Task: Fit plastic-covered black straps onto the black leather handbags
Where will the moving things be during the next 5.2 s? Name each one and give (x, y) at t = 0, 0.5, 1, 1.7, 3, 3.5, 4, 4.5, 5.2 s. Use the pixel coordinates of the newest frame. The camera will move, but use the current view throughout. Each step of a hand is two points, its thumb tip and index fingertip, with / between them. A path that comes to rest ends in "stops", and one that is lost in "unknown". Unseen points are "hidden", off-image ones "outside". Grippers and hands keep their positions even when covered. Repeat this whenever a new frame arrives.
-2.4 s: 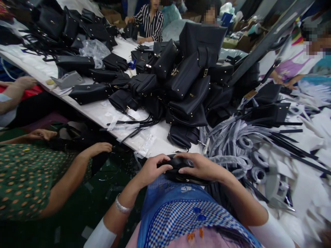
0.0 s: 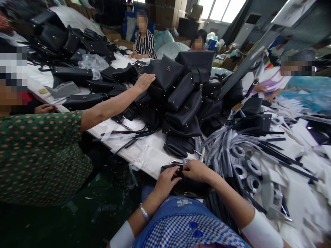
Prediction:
black leather handbag: (185, 182) (187, 181) (181, 181) (182, 180) (185, 180) (186, 179) (196, 185) (198, 187) (204, 168)
plastic-covered strap with buckle: (190, 163) (186, 162) (187, 162) (203, 168) (192, 168) (200, 167) (219, 172) (205, 176) (208, 147)
left hand: (180, 179)/(180, 168) (179, 176)/(180, 165) (179, 176)/(182, 173) (179, 176)/(179, 166) (164, 170)/(163, 170) (163, 167)/(164, 162) (201, 174)/(201, 175) (177, 177)/(179, 175) (202, 167)/(199, 167)
right hand: (185, 172)/(185, 175) (183, 170)/(183, 172) (183, 172)/(183, 173) (182, 173)/(180, 166) (191, 174)/(186, 171) (197, 168)/(191, 159) (226, 175)/(215, 172) (241, 170)/(232, 165) (212, 178)/(210, 174)

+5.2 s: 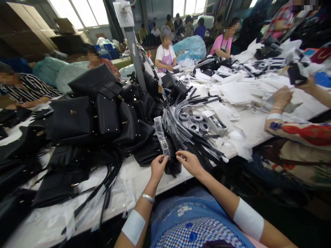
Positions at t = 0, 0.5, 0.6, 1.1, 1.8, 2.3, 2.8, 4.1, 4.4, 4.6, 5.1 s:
black leather handbag: (171, 155) (172, 153) (173, 152) (176, 148) (177, 149) (158, 172) (161, 178) hidden (179, 161) (180, 160) (177, 163)
plastic-covered strap with buckle: (161, 138) (163, 139) (163, 138) (159, 140) (158, 145) (117, 171) (123, 191) hidden (150, 167) (144, 169) (146, 172)
small grey hand tool: hidden hidden hidden hidden hidden hidden (171, 141) (199, 154) (203, 165) (201, 169) (201, 168)
left hand: (169, 156)/(169, 157) (175, 168)/(171, 165) (175, 166)/(171, 165) (182, 158)/(179, 157) (182, 163)/(180, 161) (140, 174)/(135, 168) (150, 181)/(145, 175) unknown
right hand: (178, 157)/(176, 155) (176, 173)/(174, 170) (175, 173)/(174, 169) (183, 164)/(181, 167) (183, 165)/(182, 170) (188, 163)/(186, 163) (172, 144)/(172, 142) (197, 158)/(196, 162) (195, 166)/(193, 168) (192, 169)/(188, 170) (191, 168)/(189, 169)

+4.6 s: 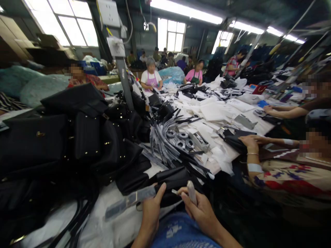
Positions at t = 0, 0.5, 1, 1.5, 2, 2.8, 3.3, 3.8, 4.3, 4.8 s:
black leather handbag: (170, 185) (167, 188) (167, 189) (168, 189) (169, 190) (171, 191) (175, 188) (168, 171) (158, 168) (162, 172)
plastic-covered strap with buckle: (129, 201) (131, 205) (134, 207) (136, 206) (141, 205) (146, 208) (137, 181) (156, 147) (166, 166) (163, 167)
small grey hand tool: (192, 193) (192, 192) (191, 194) (192, 195) (191, 201) (196, 196) (198, 170) (173, 162) (178, 170) (178, 170)
left hand: (164, 184)/(161, 183) (165, 188)/(165, 188) (168, 191)/(168, 188) (168, 190)/(169, 189) (176, 194)/(174, 189) (179, 195)/(178, 189) (163, 177)/(164, 177) (172, 163)/(169, 164) (158, 188)/(163, 183) (161, 193)/(164, 184)
right hand: (183, 195)/(178, 196) (181, 194)/(179, 194) (181, 193)/(179, 193) (183, 196)/(180, 196) (184, 202)/(181, 200) (185, 196)/(185, 198) (191, 164)/(189, 165) (168, 170)/(167, 171) (184, 148)/(179, 147) (186, 146)/(185, 144)

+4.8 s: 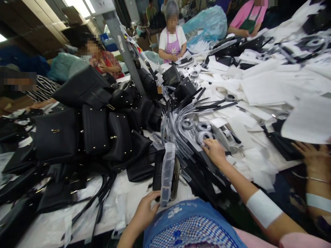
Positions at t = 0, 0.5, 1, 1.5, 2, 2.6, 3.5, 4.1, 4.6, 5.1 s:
black leather handbag: (165, 177) (166, 182) (166, 182) (166, 182) (166, 182) (166, 182) (169, 182) (167, 186) (163, 188) (159, 191)
plastic-covered strap with buckle: (168, 172) (179, 177) (170, 184) (166, 185) (170, 186) (167, 181) (163, 174) (161, 179) (162, 182) (163, 190)
small white wrapping strip: hidden (193, 174) (174, 194) (160, 198) (168, 196) (165, 193) (160, 188) (159, 189) (158, 192) (161, 198)
short flat black-and-tan strip: hidden hidden hidden hidden hidden hidden (216, 152) (204, 166) (174, 195) (168, 201)
left hand: (160, 204)/(165, 193) (180, 195)/(182, 181) (171, 198)/(171, 191) (165, 204)/(168, 194) (166, 196)/(169, 185) (167, 199)/(168, 187) (161, 190)/(161, 185) (159, 192)/(162, 185) (160, 196)/(164, 185) (161, 203)/(165, 193)
right hand: (204, 147)/(202, 144) (192, 179)/(189, 175) (174, 196)/(170, 194) (164, 203)/(170, 209) (173, 201)/(171, 190) (172, 198)/(171, 183) (225, 160)/(223, 159) (213, 177)/(211, 173) (179, 198)/(178, 199) (166, 207)/(162, 200)

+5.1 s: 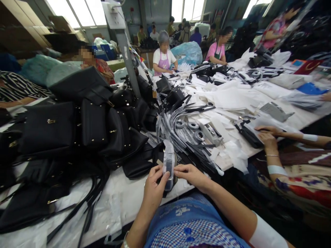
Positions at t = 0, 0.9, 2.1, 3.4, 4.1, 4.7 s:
plastic-covered strap with buckle: (169, 164) (169, 164) (168, 159) (166, 157) stops
short flat black-and-tan strip: (174, 170) (160, 172) hidden hidden hidden hidden
left hand: (168, 173)/(170, 168) (168, 174)/(157, 161) (162, 174)/(162, 168) (160, 172)/(160, 166) (158, 174)/(159, 164) (161, 171)/(161, 161)
right hand: (174, 172)/(168, 173) (171, 173)/(171, 177) (166, 174)/(169, 172) (164, 173)/(167, 171) (162, 170)/(166, 172) (166, 167)/(166, 167)

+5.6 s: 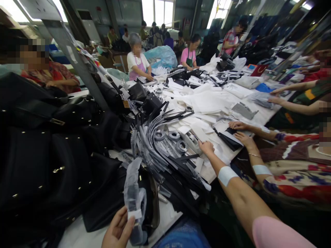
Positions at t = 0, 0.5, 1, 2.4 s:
black leather handbag: (145, 203) (145, 200) (142, 208) (130, 225)
plastic-covered strap with buckle: (133, 196) (135, 191) (138, 196) (133, 210)
small white wrapping strip: (135, 214) (136, 210) (138, 208) (133, 223)
left hand: (132, 213)/(128, 204) (134, 209)/(131, 202) (137, 209)/(134, 199) (130, 228)/(134, 211)
right hand: (198, 141)/(198, 144) (206, 145)/(205, 148) (201, 152)/(202, 156) (149, 214)/(149, 210)

